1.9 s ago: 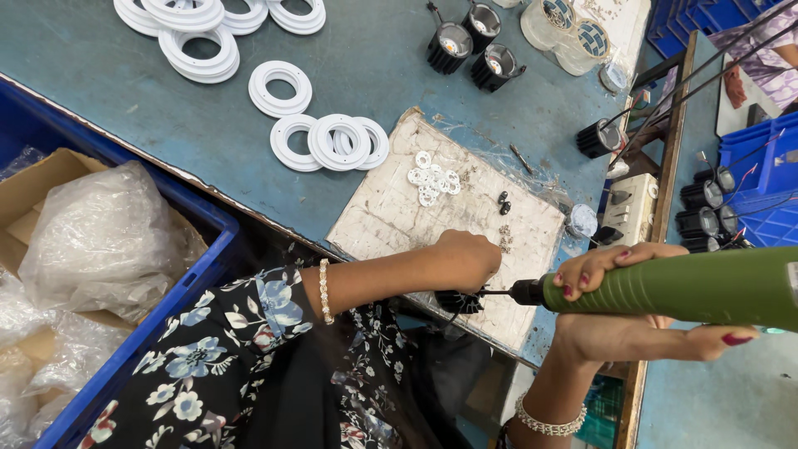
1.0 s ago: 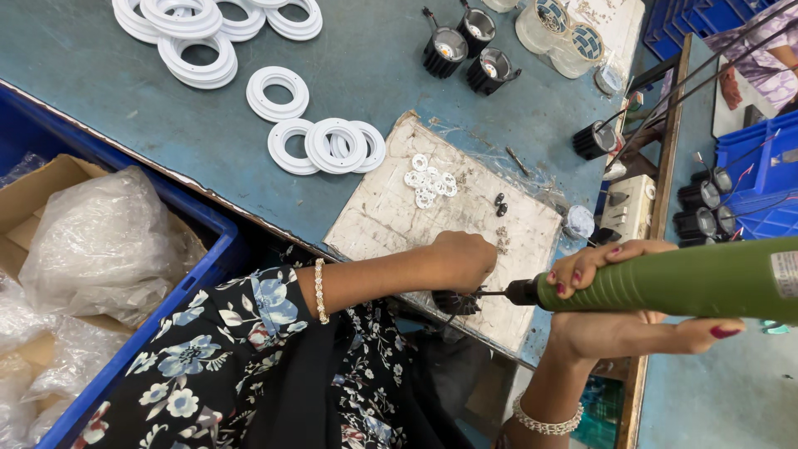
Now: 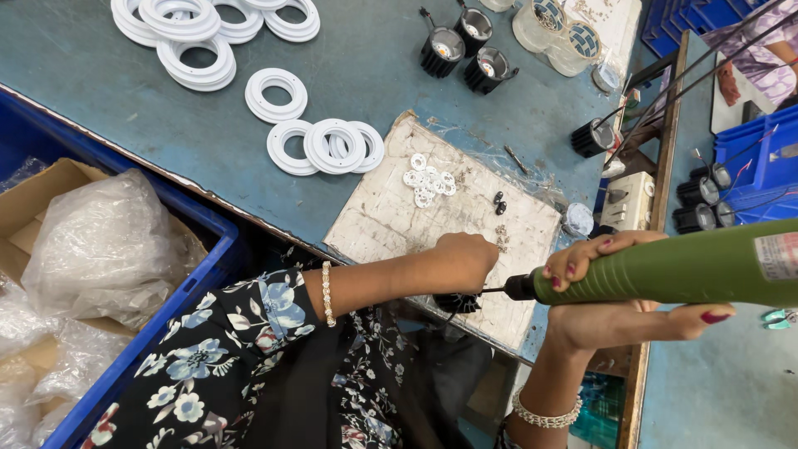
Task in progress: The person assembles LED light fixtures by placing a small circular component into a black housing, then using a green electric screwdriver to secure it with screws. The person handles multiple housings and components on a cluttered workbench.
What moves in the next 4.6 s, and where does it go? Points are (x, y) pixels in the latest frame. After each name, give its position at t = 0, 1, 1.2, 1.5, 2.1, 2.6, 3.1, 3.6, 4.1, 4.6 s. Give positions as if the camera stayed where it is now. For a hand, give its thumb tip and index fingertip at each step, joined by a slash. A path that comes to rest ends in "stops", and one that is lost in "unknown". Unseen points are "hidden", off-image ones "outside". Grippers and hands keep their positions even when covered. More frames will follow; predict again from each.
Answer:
green electric screwdriver: (655, 272) (654, 280) (649, 282) (651, 278) (646, 275) (645, 272) (707, 298) (737, 359) (739, 373) (729, 397)
left hand: (472, 282)/(480, 268) (471, 280)/(480, 275) (472, 279)/(479, 273) (475, 283)/(481, 277) (474, 279)/(481, 269) (477, 275)/(484, 265) (480, 267)/(488, 263) (495, 289)/(502, 288) (537, 281)/(535, 276) (464, 312)/(471, 291)
right hand: (723, 343)/(606, 265) (713, 359)/(606, 278) (699, 356)/(602, 276) (716, 358)/(606, 271) (714, 349)/(602, 265) (715, 345)/(600, 264) outside/(720, 290) outside/(715, 354) outside/(708, 373) outside/(767, 401)

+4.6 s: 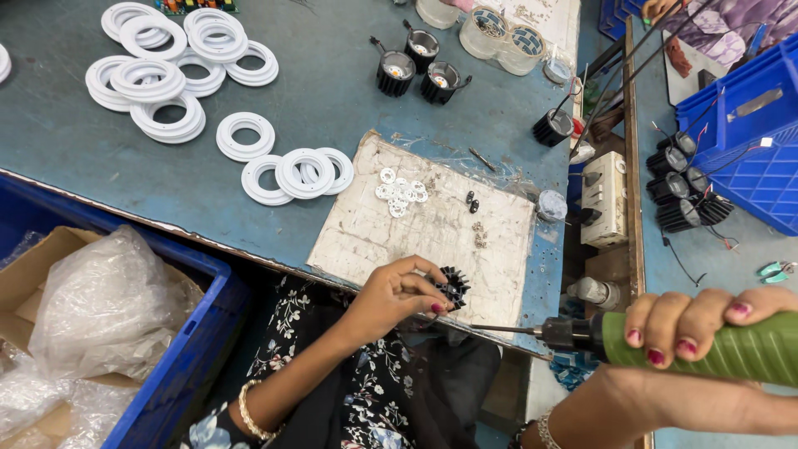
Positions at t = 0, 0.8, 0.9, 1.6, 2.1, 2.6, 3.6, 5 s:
green electric screwdriver: (692, 342) (665, 334) (664, 333) (641, 274) (606, 250) (597, 250) (574, 240) (578, 245)
small metal screw: hidden (449, 320) (450, 320) (452, 284) (447, 278) (443, 278) (439, 267) (439, 269)
left hand: (441, 304)/(446, 283) (439, 316)/(441, 301) (439, 317)/(442, 300) (421, 282)/(442, 232) (430, 317)/(449, 242) (430, 316)/(449, 241) (429, 314)/(452, 247) (433, 313)/(448, 255)
right hand: outside/(720, 338) outside/(675, 326) outside/(675, 326) (734, 340)/(618, 265) (671, 302)/(567, 247) (654, 297)/(566, 248) (528, 218)/(539, 227) (553, 222)/(562, 228)

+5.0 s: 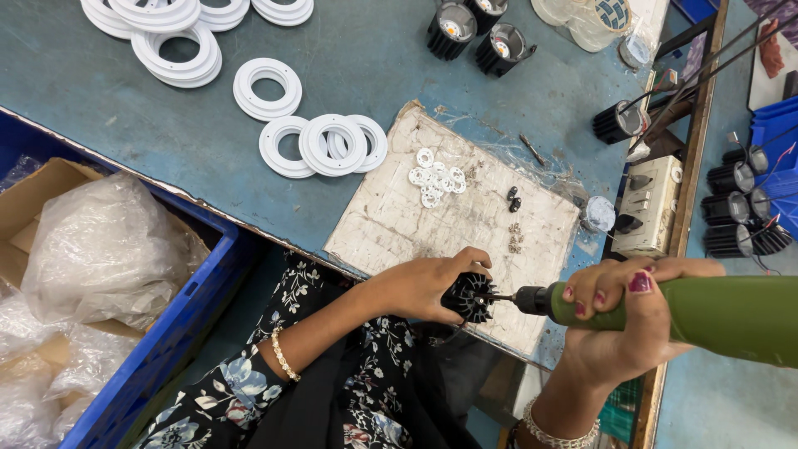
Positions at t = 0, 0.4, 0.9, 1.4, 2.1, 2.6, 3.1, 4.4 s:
green electric screwdriver: (673, 309) (664, 297) (651, 306) (731, 326) (711, 319) (696, 312) stops
left hand: (457, 324)/(483, 261) (457, 321)/(483, 259) (455, 318)/(483, 255) (456, 322)/(479, 269) (462, 325)/(474, 297) (462, 322)/(482, 273) stops
right hand: (647, 275)/(652, 280) (616, 300)/(629, 278) (590, 294)/(606, 282) (695, 320)/(692, 313) (665, 302)/(674, 297) (660, 298)/(668, 292) (665, 301)/(673, 294) (678, 307)/(677, 297)

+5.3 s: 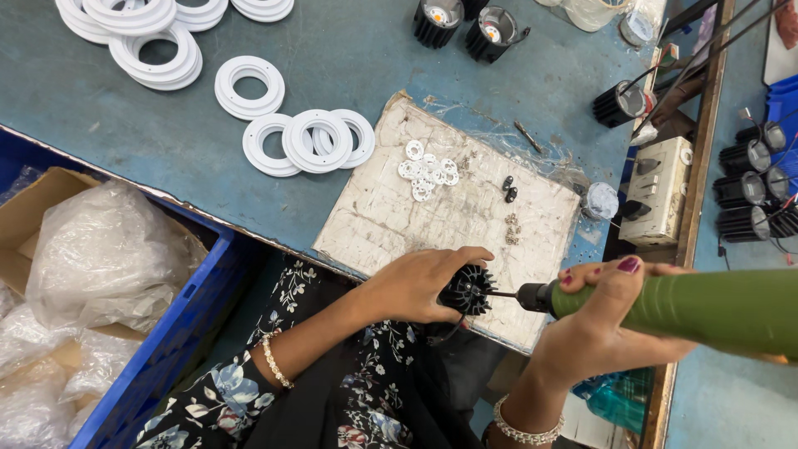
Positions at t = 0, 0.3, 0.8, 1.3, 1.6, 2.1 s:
green electric screwdriver: (673, 306) (668, 296) (753, 306) (792, 353) outside outside
black finned LED housing: (466, 289) (467, 287) (468, 291) (473, 286) (474, 299) (530, 237)
left hand: (460, 322)/(487, 253) (463, 317)/(477, 247) (461, 318)/(483, 284) (463, 313)/(476, 291) (479, 299)/(465, 276) (457, 251)/(463, 262)
right hand: (633, 255)/(670, 269) (597, 245)/(623, 253) (754, 288)/(782, 286) (698, 369)/(769, 380) (453, 328)/(512, 298) (514, 243)/(545, 222)

